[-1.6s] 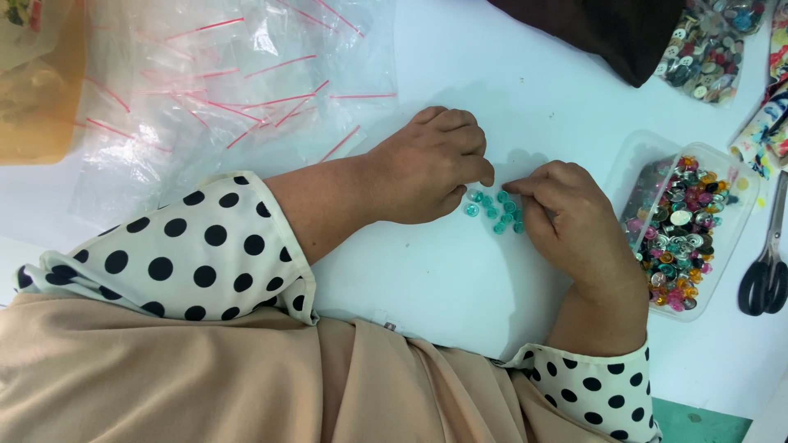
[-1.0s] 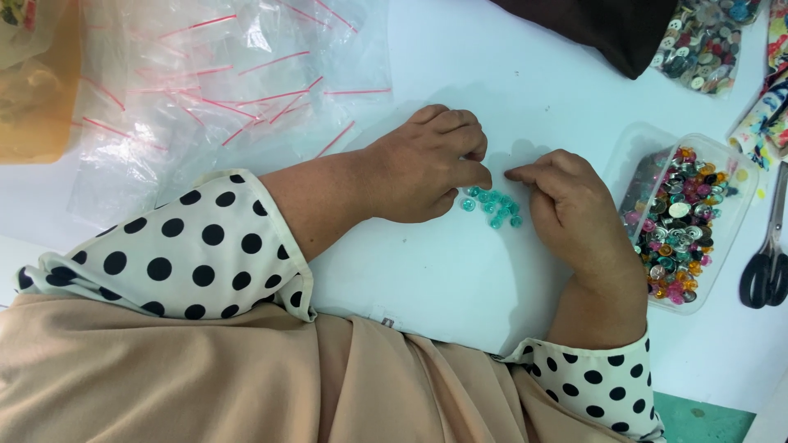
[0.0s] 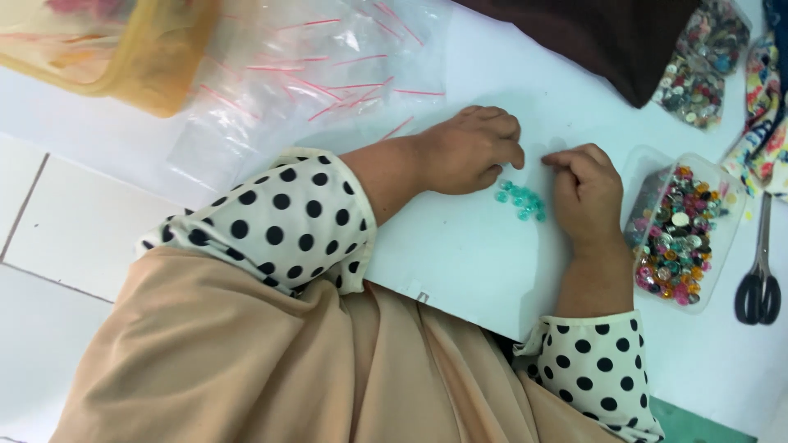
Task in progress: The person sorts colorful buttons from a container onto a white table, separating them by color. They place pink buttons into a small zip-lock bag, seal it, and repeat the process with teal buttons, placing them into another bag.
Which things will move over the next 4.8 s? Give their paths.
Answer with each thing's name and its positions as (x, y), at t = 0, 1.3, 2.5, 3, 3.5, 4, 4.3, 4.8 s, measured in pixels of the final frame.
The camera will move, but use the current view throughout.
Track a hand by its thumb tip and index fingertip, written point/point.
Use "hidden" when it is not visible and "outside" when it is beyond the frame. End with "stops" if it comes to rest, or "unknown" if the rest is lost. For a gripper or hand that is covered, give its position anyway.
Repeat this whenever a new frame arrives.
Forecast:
small clear zip-lock bag: hidden hidden outside outside outside (786, 109) (747, 137) (746, 144)
left hand: (495, 165)/(513, 164) (245, 236)/(257, 226) outside outside outside outside (713, 192)/outside (736, 148)/outside
right hand: (570, 163)/(546, 160) (246, 92)/(209, 50) outside outside outside outside outside (785, 134)/(776, 138)

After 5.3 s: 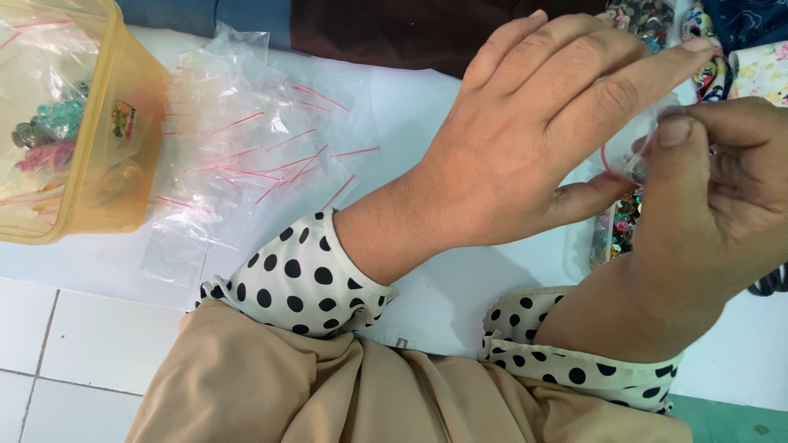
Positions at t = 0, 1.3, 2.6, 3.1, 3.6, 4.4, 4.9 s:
small clear zip-lock bag: (628, 150) (527, 175) (499, 143) (511, 160) (500, 141) (495, 154) (504, 157)
left hand: (646, 138)/(689, 53) (509, 204)/(543, 149) (480, 191)/(523, 120) (491, 205)/(536, 139) (482, 173)/(529, 113) (480, 200)/(521, 142) (486, 204)/(532, 140)
right hand: (678, 120)/(668, 126) (547, 203)/(547, 189) (494, 226)/(493, 215) (577, 172)/(596, 164) (517, 206)/(527, 195) (493, 224)/(505, 217) (544, 162)/(565, 152)

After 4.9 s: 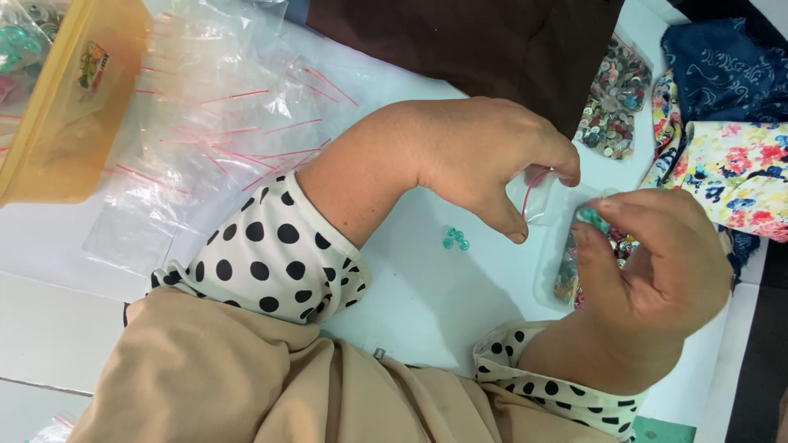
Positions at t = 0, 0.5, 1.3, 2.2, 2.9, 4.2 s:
small clear zip-lock bag: (539, 197) (555, 275) (536, 183) (546, 221) (538, 154) (591, 170)
left hand: (517, 240)/(566, 185) (531, 269)/(602, 198) (516, 226)/(562, 175) (521, 308)/(637, 227) (521, 214)/(596, 143) (569, 205)/(619, 148)
right hand: (585, 213)/(608, 208) (498, 240)/(512, 218) (532, 228)/(537, 221) (493, 230)/(495, 219) (463, 244)/(454, 245) (579, 204)/(592, 176)

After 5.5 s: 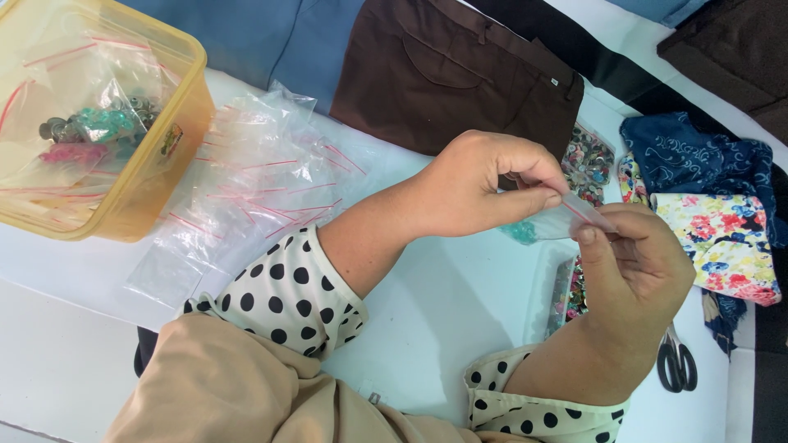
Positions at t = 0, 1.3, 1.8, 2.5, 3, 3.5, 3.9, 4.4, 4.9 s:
small clear zip-lock bag: (557, 219) (576, 177) (580, 164) (581, 161) (584, 153) (580, 163) (576, 167) (575, 170) (573, 178)
bunch of teal buttons: (520, 230) (543, 212) (556, 206) (552, 203) (555, 201) (551, 207) (547, 209) (541, 209) (538, 207)
left hand: (555, 195)/(565, 199) (556, 197)/(568, 186) (539, 210)/(564, 178) (548, 208)/(562, 178) (544, 194)/(560, 173) (546, 200)/(561, 186) (537, 202)/(560, 187) (544, 184)/(550, 193) (540, 181)/(546, 189)
right hand: (584, 225)/(593, 222) (543, 220)/(556, 203) (544, 225)/(559, 199) (558, 216)/(571, 204) (561, 211)/(573, 208) (562, 209)/(571, 191) (554, 212)/(564, 201) (557, 211)/(566, 193) (566, 198)/(574, 197)

